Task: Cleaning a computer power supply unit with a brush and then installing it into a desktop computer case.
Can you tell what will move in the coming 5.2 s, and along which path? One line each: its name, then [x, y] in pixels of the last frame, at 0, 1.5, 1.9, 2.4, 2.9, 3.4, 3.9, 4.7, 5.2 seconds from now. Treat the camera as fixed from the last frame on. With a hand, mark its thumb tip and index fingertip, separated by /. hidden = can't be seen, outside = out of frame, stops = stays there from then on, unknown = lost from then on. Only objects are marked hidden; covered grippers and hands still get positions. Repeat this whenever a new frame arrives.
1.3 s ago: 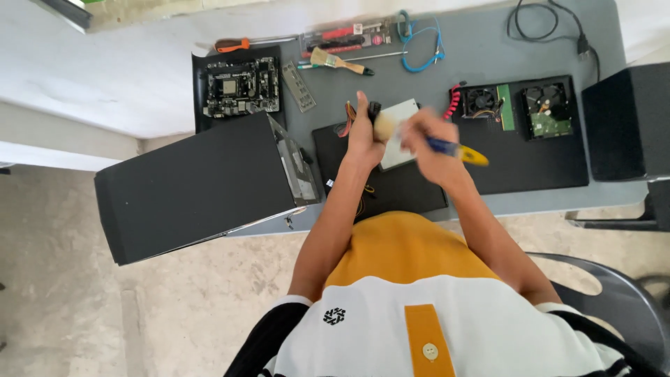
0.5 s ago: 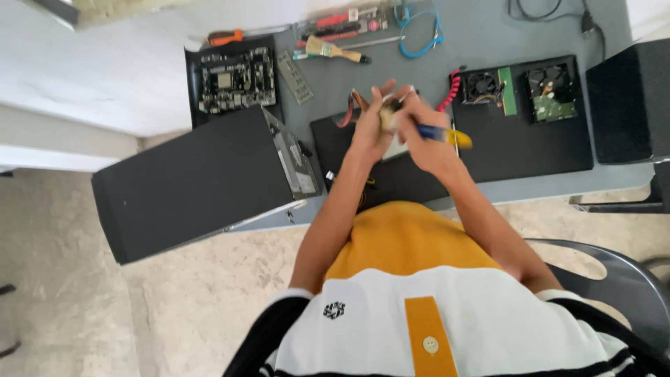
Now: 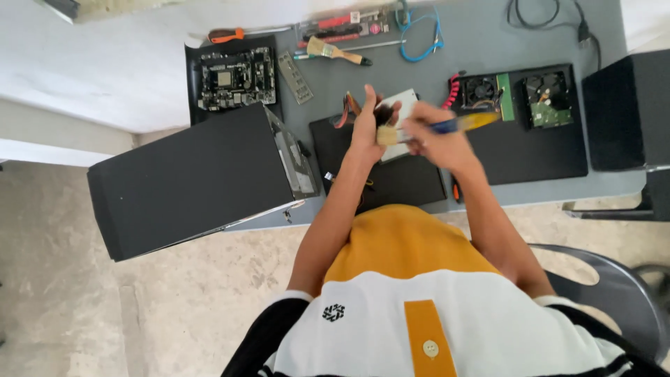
paintbrush with blue and yellow handle: [438, 128] [364, 169] [358, 161] [395, 135] [446, 103] [478, 103] [485, 86] [479, 89] [472, 114]
left hand: [367, 84]/[383, 97] [339, 191]/[338, 194] [329, 198]/[322, 197] [388, 131]/[374, 137] [375, 110]/[397, 109] [382, 107]/[388, 93] [387, 107]/[381, 98] [383, 113]/[383, 103] [379, 113]/[379, 104]
right hand: [406, 118]/[409, 129] [357, 177]/[365, 177] [352, 165]/[354, 172] [377, 124]/[379, 135] [424, 99]/[422, 107] [445, 92]/[442, 94] [453, 83]/[449, 89] [454, 88]/[450, 93] [434, 111]/[431, 116]

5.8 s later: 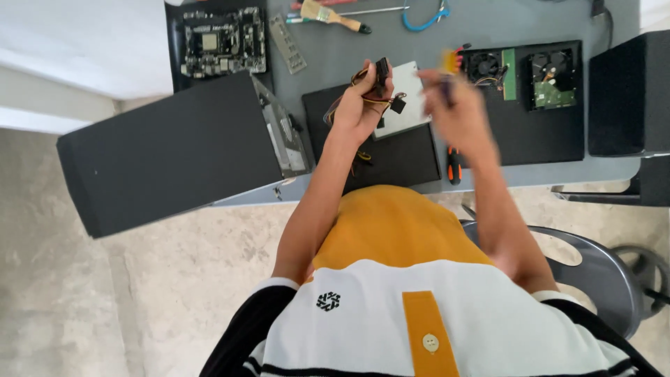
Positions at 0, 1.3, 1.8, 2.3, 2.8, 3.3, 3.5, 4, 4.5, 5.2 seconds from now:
paintbrush with blue and yellow handle: [447, 90] [444, 100] [444, 103] [444, 109] [444, 99] [518, 105] [434, 108] [447, 123] [447, 132] [456, 124]
left hand: [369, 69]/[370, 59] [368, 43]/[404, 29] [369, 49]/[407, 34] [366, 48]/[408, 27] [352, 43]/[385, 9] [388, 51]/[422, 44] [383, 47]/[413, 33] [374, 42]/[377, 2] [375, 50]/outside [356, 49]/outside
right hand: [428, 92]/[423, 88] [405, 73]/[398, 93] [402, 80]/[404, 92] [400, 80]/[406, 99] [417, 88]/[408, 95] [469, 68]/[445, 80] [404, 80]/[405, 104] [409, 89]/[402, 112] [409, 96]/[403, 127] [422, 90]/[408, 124]

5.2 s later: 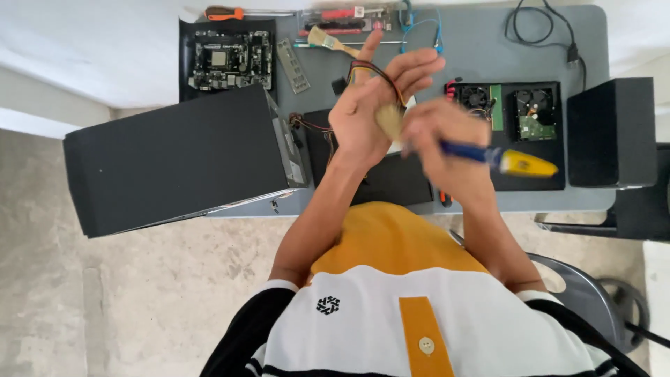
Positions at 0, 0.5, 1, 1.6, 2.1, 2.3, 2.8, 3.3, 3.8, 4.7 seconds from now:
paintbrush with blue and yellow handle: [463, 150] [480, 138] [499, 120] [401, 139] [390, 120] [410, 122] [431, 147] [419, 160] [417, 150] [447, 140]
silver power supply unit with cables: [399, 129] [399, 129] [399, 129] [399, 129] [399, 129] [399, 129] [403, 116] [396, 109] [398, 108] [410, 121]
left hand: [372, 79]/[384, 37] [361, 92]/[370, 49] [360, 100]/[377, 58] [351, 195]/[335, 205] [371, 177]/[356, 199] [383, 159]/[382, 169] [382, 139]/[362, 135] [397, 133]/[362, 106] [409, 146]/[373, 118] [402, 110]/[383, 113]
right hand: [434, 117]/[417, 148] [449, 105]/[435, 128] [471, 97]/[450, 117] [381, 134]/[378, 136] [370, 130]/[370, 125] [391, 136]/[387, 133] [423, 136]/[424, 137] [402, 150]/[399, 146] [405, 139]/[399, 133] [434, 128]/[419, 135]

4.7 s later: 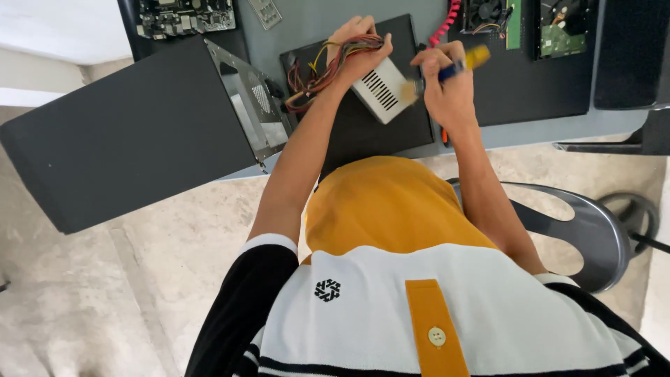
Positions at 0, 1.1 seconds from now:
paintbrush with blue and yellow handle: [447, 73] [433, 67]
silver power supply unit with cables: [379, 84] [394, 78]
left hand: [394, 34]/[371, 41] [410, 36]/[398, 49]
right hand: [430, 60]/[413, 68] [404, 50]/[412, 72]

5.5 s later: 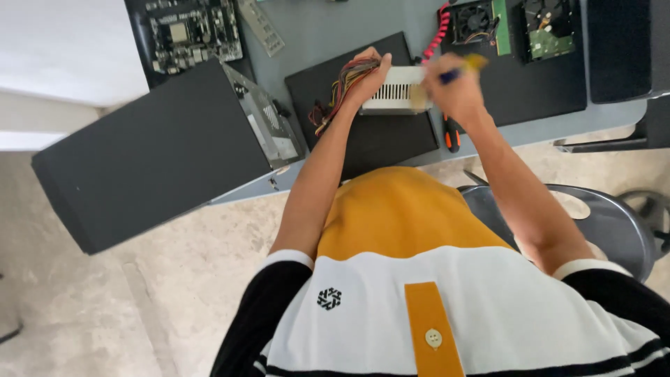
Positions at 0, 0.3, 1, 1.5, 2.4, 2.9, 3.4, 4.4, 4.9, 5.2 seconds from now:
paintbrush with blue and yellow handle: [448, 78] [501, 61] [412, 124] [423, 121] [417, 111] [354, 96] [362, 130] [447, 113] [456, 89] [453, 94]
silver power supply unit with cables: [393, 89] [391, 88] [369, 117] [368, 127] [369, 118] [369, 116] [375, 113] [392, 106] [389, 96] [391, 99]
left hand: [373, 53]/[356, 69] [376, 53]/[365, 73] [343, 89]/[341, 102] [338, 91]/[340, 100] [378, 93]/[370, 88] [369, 151]/[335, 108] [364, 152]/[331, 108] [380, 102]/[359, 80] [379, 91]/[359, 75] [378, 90]/[359, 75]
right hand: [418, 72]/[429, 88] [480, 43]/[470, 74] [392, 122]/[403, 125] [407, 112]/[408, 127] [394, 103]/[398, 123] [348, 103]/[349, 98] [350, 135]/[354, 135] [426, 110]/[420, 108] [430, 95]/[421, 97] [430, 94]/[426, 103]

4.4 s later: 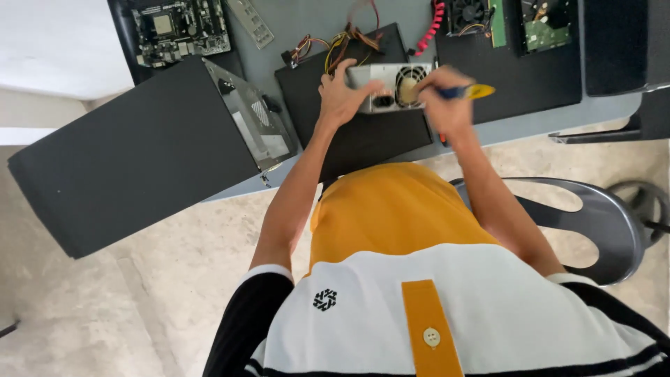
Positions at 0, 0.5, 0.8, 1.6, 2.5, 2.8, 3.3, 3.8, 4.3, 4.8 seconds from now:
paintbrush with blue and yellow handle: [446, 92] [456, 68] [452, 72] [448, 69] [424, 73] [417, 60] [424, 71] [419, 64] [424, 49] [424, 45]
silver power supply unit with cables: [389, 87] [387, 76] [389, 80] [393, 75] [379, 75] [371, 76] [374, 77] [377, 81] stops
left hand: [377, 83]/[356, 60] [376, 70]/[356, 55] [376, 70]/[356, 55] [388, 66]/[363, 53] [369, 65]/[353, 51] [362, 64]/[347, 42] [373, 53]/[364, 58] stops
right hand: [425, 90]/[419, 88] [428, 75]/[420, 77] [428, 73]/[425, 82] [418, 75]/[408, 76] [408, 54]/[415, 70] [398, 63]/[404, 71] [404, 60]/[409, 74] [394, 58]/[404, 71] [397, 53]/[404, 66] [401, 51]/[404, 61]

